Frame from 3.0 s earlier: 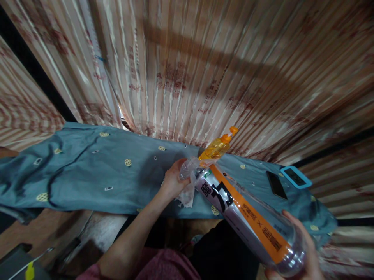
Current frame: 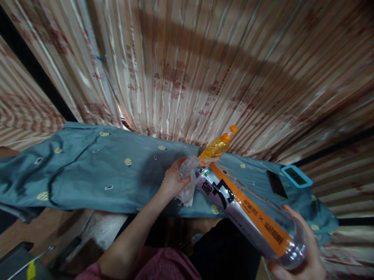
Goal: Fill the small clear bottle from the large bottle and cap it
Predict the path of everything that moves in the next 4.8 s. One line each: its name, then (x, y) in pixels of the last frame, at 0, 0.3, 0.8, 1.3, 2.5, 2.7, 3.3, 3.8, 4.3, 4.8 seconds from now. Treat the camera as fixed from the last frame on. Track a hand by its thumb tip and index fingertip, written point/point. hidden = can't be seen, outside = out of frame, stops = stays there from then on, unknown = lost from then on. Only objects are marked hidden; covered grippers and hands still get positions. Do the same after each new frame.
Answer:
large clear bottle with orange label: (246, 212) (246, 212) (246, 211) (246, 211) (247, 211) (247, 212) (246, 211) (246, 210) (241, 208) (238, 203)
right hand: (265, 253)/(285, 212) (265, 252)/(285, 212) (265, 251)/(285, 211) (264, 251)/(284, 211) (266, 251)/(284, 210) (266, 252)/(285, 210) (268, 249)/(285, 210) (268, 251)/(284, 209) (268, 254)/(283, 209) (267, 250)/(278, 205)

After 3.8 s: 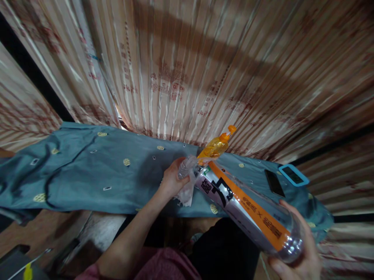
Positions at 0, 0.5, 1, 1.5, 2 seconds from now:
large clear bottle with orange label: (244, 209) (240, 207) (236, 202) (235, 199) (235, 199)
right hand: (266, 248)/(282, 207) (265, 251)/(280, 207) (265, 248)/(276, 204) (261, 241)/(275, 202) (260, 241)/(274, 202)

